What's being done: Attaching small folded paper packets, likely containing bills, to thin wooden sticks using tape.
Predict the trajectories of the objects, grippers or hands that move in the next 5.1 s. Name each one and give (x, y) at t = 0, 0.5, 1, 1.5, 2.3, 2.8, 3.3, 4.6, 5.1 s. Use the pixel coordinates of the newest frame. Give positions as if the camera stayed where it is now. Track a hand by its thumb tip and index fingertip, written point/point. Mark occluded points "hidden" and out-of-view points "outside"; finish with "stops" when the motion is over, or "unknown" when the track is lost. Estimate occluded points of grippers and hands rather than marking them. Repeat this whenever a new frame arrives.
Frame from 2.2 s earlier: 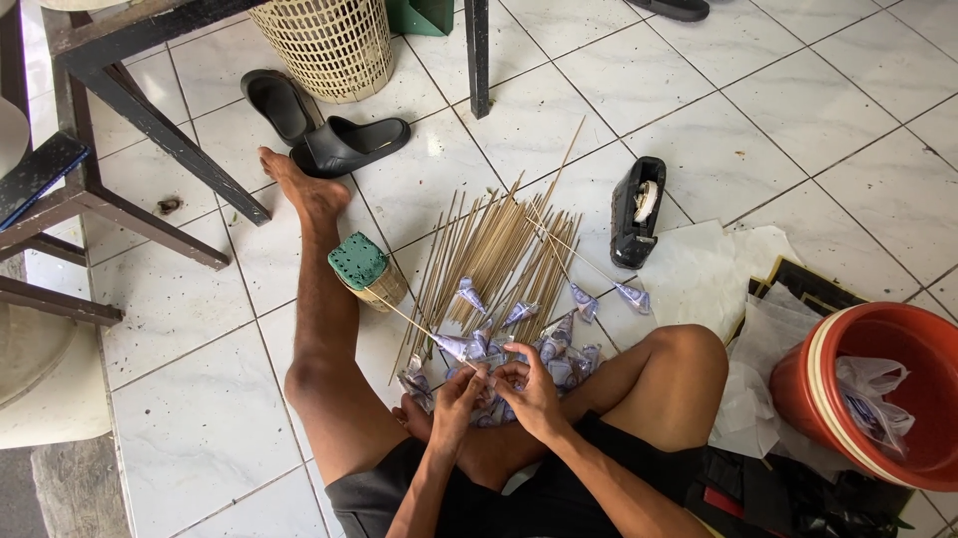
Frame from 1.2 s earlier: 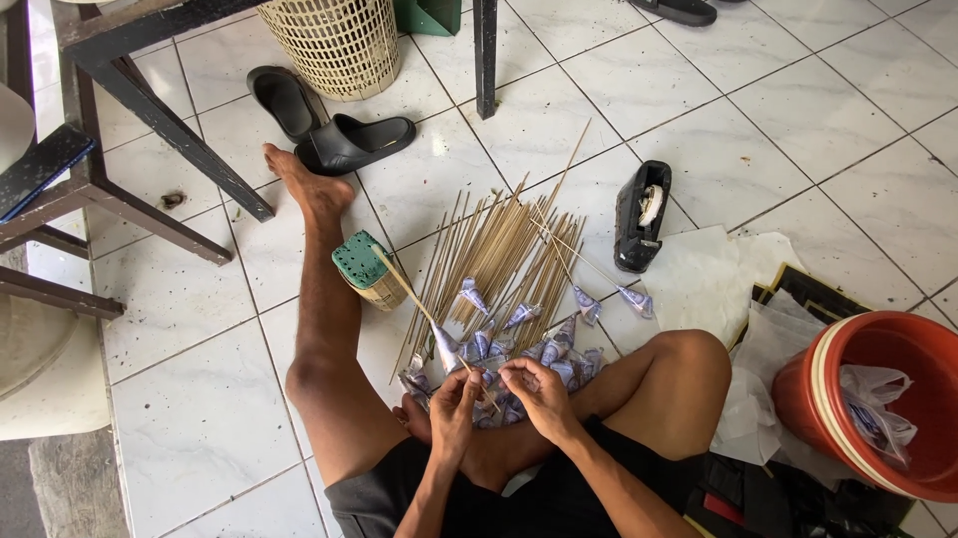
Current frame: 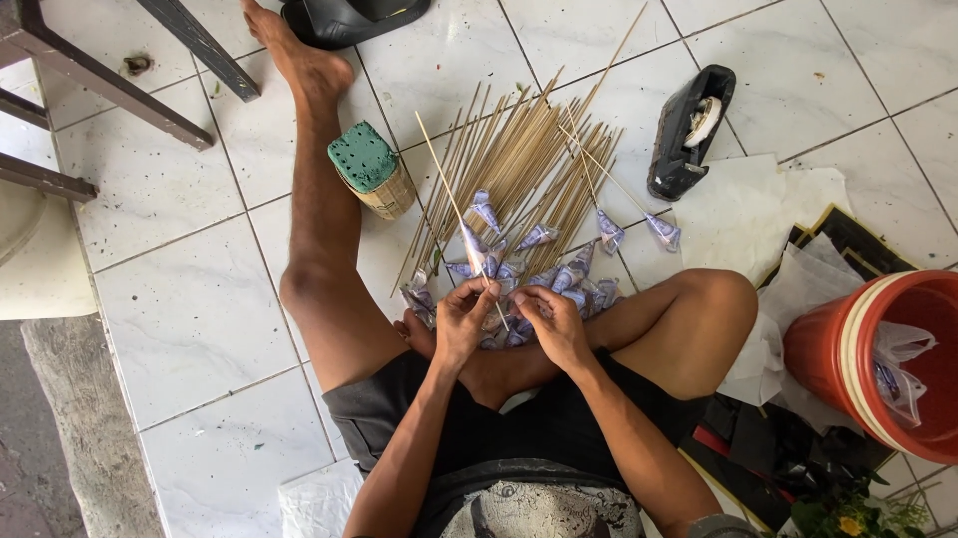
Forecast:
wooden stick with folded purple paper packet: (473, 248) (478, 247) (450, 236) (464, 233) (455, 217) (462, 219) (462, 225) stops
left hand: (498, 285)/(498, 287) (501, 287)/(501, 288) (480, 272)/(487, 265) (497, 271)/(502, 262) (491, 261)/(493, 246) (497, 265)/(498, 249) stops
right hand: (515, 297)/(508, 297) (513, 299)/(512, 294) (514, 303)/(512, 299) (525, 290)/(522, 289) (533, 292)/(532, 291) (521, 302)/(519, 302) stops

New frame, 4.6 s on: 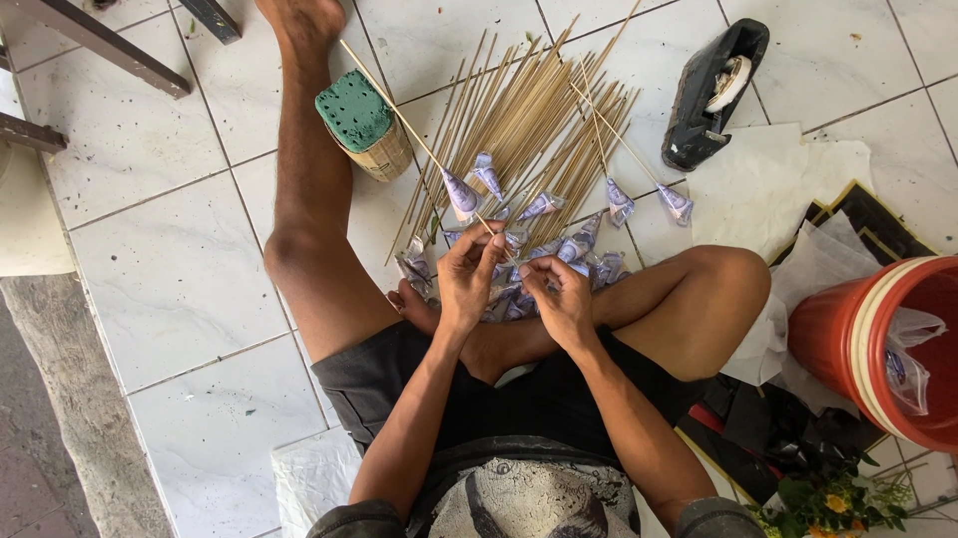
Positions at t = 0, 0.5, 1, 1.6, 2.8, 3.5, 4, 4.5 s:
wooden stick with folded purple paper packet: (458, 193) (460, 195) (468, 200) (470, 204) (449, 191) (455, 191) (540, 243) (550, 253)
left hand: (498, 239)/(499, 222) (500, 241)/(500, 224) (504, 243)/(504, 228) (507, 244)/(507, 231) (495, 236)/(494, 224) (494, 241)/(495, 228) (546, 300)/(552, 288) (531, 303)/(534, 300)
right hand: (522, 270)/(522, 274) (521, 269)/(520, 274) (521, 268)/(522, 273) (520, 267)/(522, 272) (524, 266)/(522, 279) (515, 273)/(519, 277) (569, 188)/(558, 199) (556, 201)/(553, 212)

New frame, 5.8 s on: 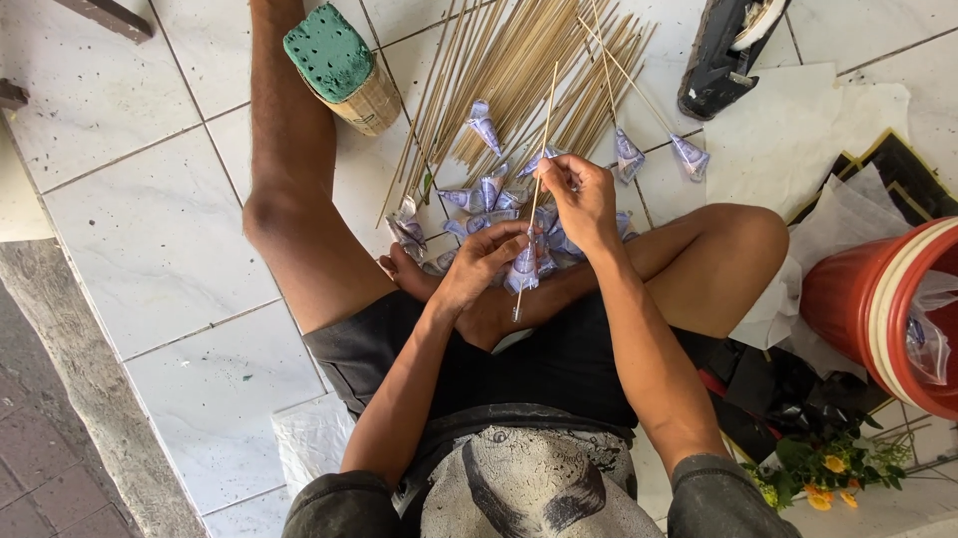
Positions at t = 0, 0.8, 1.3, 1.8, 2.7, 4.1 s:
wooden stick with folded purple paper packet: (525, 263) (521, 279) (522, 283) (526, 284) (523, 283) (498, 250)
left hand: (526, 237)/(535, 227) (535, 240)/(541, 243) (543, 245)/(551, 247) (544, 246)/(549, 249) (542, 244)/(547, 245) (482, 215)/(488, 217)
right hand: (543, 164)/(538, 178) (554, 155)/(546, 165) (562, 150)/(553, 160) (564, 152)/(555, 160) (562, 151)/(551, 159) (514, 272)/(516, 272)

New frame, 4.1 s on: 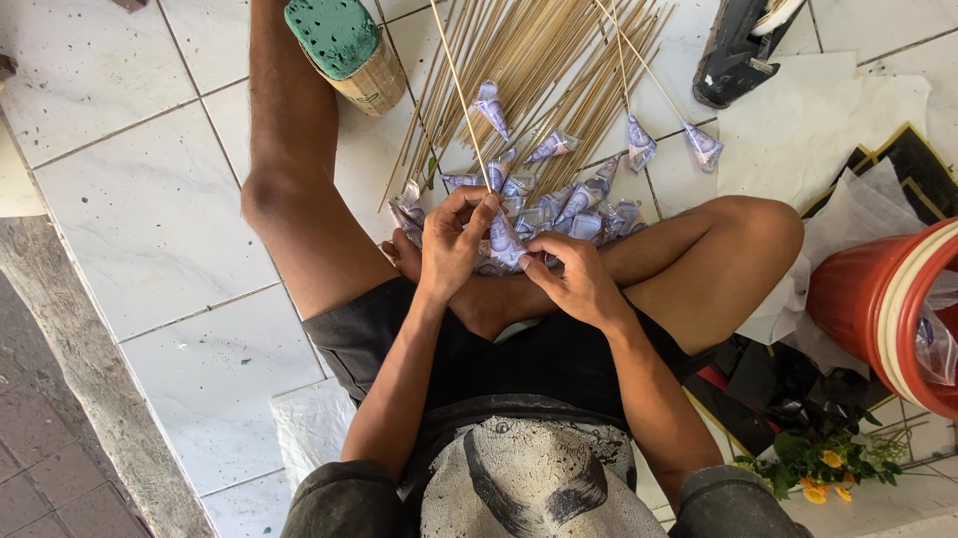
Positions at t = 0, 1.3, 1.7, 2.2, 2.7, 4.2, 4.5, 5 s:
left hand: (489, 202)/(495, 204) (476, 188)/(486, 186) (482, 192)/(491, 190) (468, 185)/(478, 187) (472, 188)/(481, 189) stops

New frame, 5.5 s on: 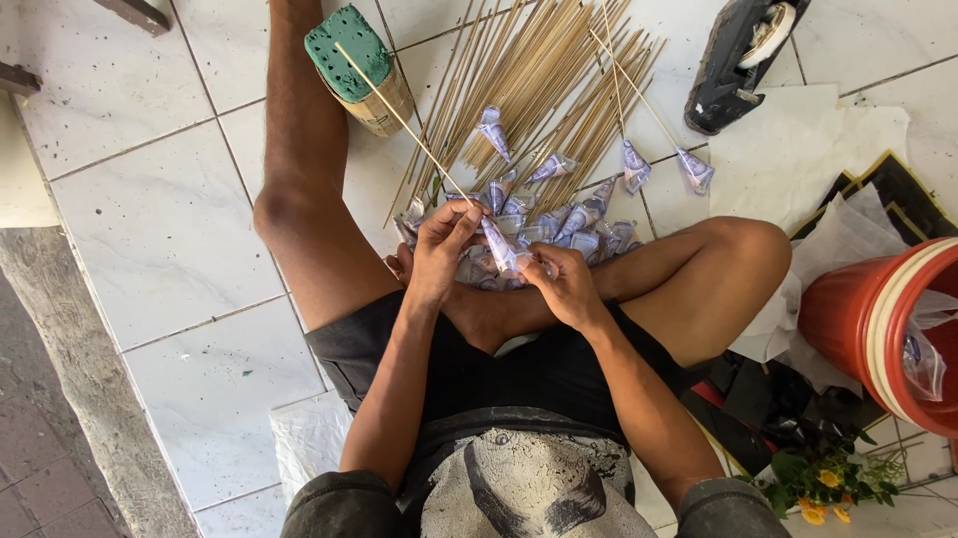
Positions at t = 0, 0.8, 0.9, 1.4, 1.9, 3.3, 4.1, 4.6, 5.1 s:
left hand: (476, 209)/(484, 211) (479, 210)/(487, 212) (478, 209)/(486, 212) (479, 210)/(488, 211) (475, 209)/(484, 210) (477, 208)/(486, 211) (486, 210)/(494, 213) (489, 213)/(504, 218) (488, 212)/(501, 220)

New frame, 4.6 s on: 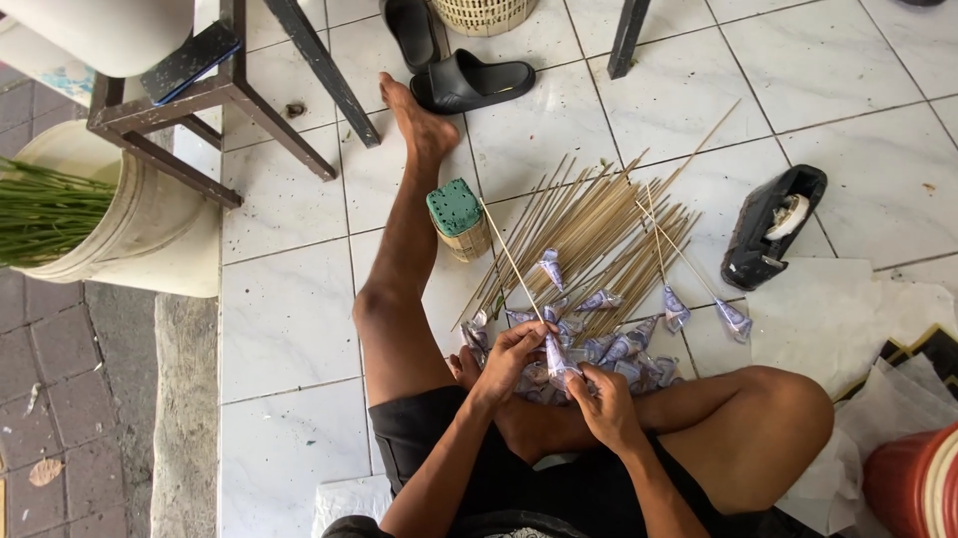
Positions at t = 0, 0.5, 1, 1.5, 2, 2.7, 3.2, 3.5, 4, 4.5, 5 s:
wooden stick with folded purple paper packet: (557, 359) (555, 360) (555, 359) (553, 356) (556, 370) (551, 361) (549, 368) (567, 403) (675, 299) (703, 270) (741, 315)
left hand: (543, 326)/(555, 333) (542, 326)/(553, 334) (543, 325)/(554, 333) (540, 325)/(546, 332) (546, 331)/(554, 338) (543, 329)/(552, 335) (545, 333)/(553, 339) (577, 375)/(582, 381) (559, 339)/(565, 345) (567, 352)/(572, 353) (568, 355)/(573, 354)
right hand: (566, 376)/(574, 398) (567, 376)/(574, 396) (565, 378)/(573, 396) (575, 371)/(576, 392) (582, 356)/(579, 375) (557, 383)/(571, 391) (576, 375)/(577, 358) (587, 356)/(583, 354) (671, 253)/(679, 253) (700, 281)/(709, 273) (663, 290)/(674, 278)

